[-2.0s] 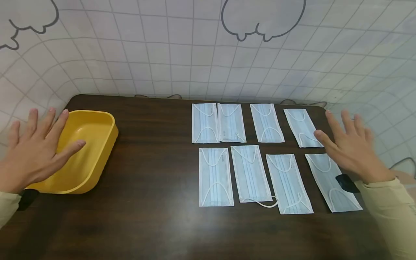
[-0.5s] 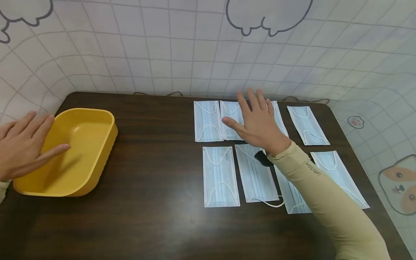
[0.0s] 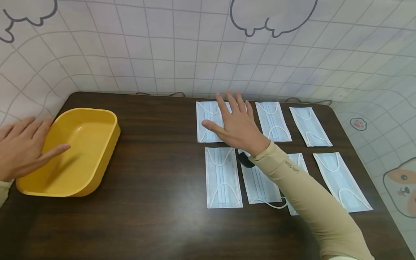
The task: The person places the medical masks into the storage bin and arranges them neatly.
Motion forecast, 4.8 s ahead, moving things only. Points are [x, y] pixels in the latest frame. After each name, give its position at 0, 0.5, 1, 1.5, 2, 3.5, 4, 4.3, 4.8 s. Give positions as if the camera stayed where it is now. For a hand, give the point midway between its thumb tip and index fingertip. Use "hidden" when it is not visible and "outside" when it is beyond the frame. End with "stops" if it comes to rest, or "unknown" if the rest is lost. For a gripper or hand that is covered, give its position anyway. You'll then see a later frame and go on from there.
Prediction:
yellow plastic storage bin: [70, 152] [70, 152] [70, 152] [70, 152] [76, 156] [110, 158] [125, 158] [135, 157] [153, 156]
left hand: [66, 130] [61, 142] [62, 142] [64, 142] [66, 145] [91, 143] [106, 145] [114, 144] [130, 142]
right hand: [211, 110] [193, 113] [165, 121] [129, 136] [117, 149] [149, 147] [163, 144] [173, 145] [188, 145]

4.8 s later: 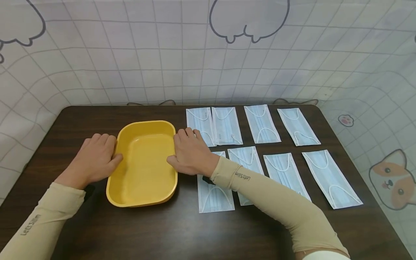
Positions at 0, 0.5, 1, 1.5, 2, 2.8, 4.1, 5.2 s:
yellow plastic storage bin: [144, 164] [153, 163] stops
light blue medical mask: [214, 186] [214, 186] [214, 186] [214, 186] [214, 186] [214, 186] [211, 176] [207, 175]
right hand: [178, 151] [187, 150] [185, 150] [184, 143] [208, 140] [219, 148] [218, 154] [216, 153]

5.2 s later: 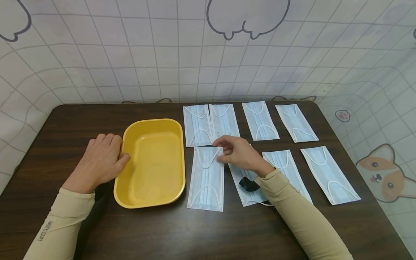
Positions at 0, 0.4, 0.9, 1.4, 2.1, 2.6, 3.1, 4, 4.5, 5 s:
light blue medical mask: [207, 178] [207, 173] [210, 167] [211, 167] [209, 167] [212, 160] [212, 148] [188, 133] [173, 139] [161, 147]
right hand: [215, 152] [217, 149] [217, 140] [214, 155] [213, 156] [213, 152] [221, 145] [194, 125] [177, 132] [164, 139]

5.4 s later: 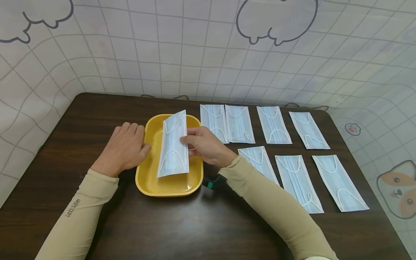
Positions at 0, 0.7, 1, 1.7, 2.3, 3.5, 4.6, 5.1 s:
light blue medical mask: [174, 144] [168, 147] [165, 151] [166, 153] [170, 156] stops
light blue medical mask with a loose ear loop: [260, 167] [260, 167] [260, 167] [260, 167] [260, 167] [260, 167] [260, 167] [267, 174]
right hand: [178, 137] [173, 139] [169, 139] [184, 125] [202, 122] [242, 132] [263, 153] [264, 158]

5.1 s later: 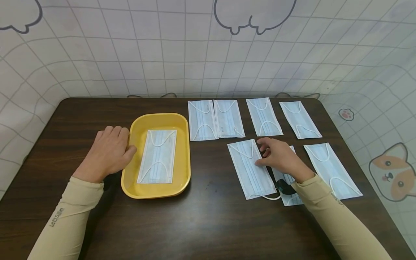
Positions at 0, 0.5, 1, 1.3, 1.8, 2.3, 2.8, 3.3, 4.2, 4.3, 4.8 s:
light blue medical mask with a loose ear loop: [251, 169] [250, 169] [250, 168] [249, 168] [249, 167] [249, 163] [247, 163] [241, 154] [213, 136] [209, 134] [191, 127]
right hand: [255, 152] [255, 154] [255, 159] [255, 158] [254, 157] [252, 155] [248, 154] [246, 147] [229, 129] [225, 127] [212, 121]

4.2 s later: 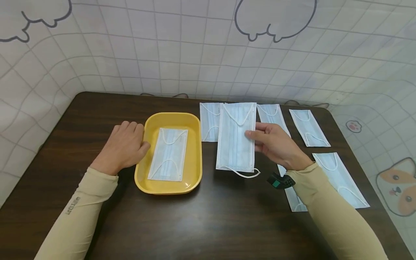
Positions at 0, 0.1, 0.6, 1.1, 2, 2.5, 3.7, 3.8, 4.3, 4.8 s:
light blue medical mask with a loose ear loop: [236, 137] [233, 135] [221, 128] [206, 126] [181, 133] [172, 141] [165, 151] stops
right hand: [241, 132] [238, 130] [226, 123] [212, 120] [187, 127] [179, 132] [171, 139] [171, 141] [176, 142] [182, 143]

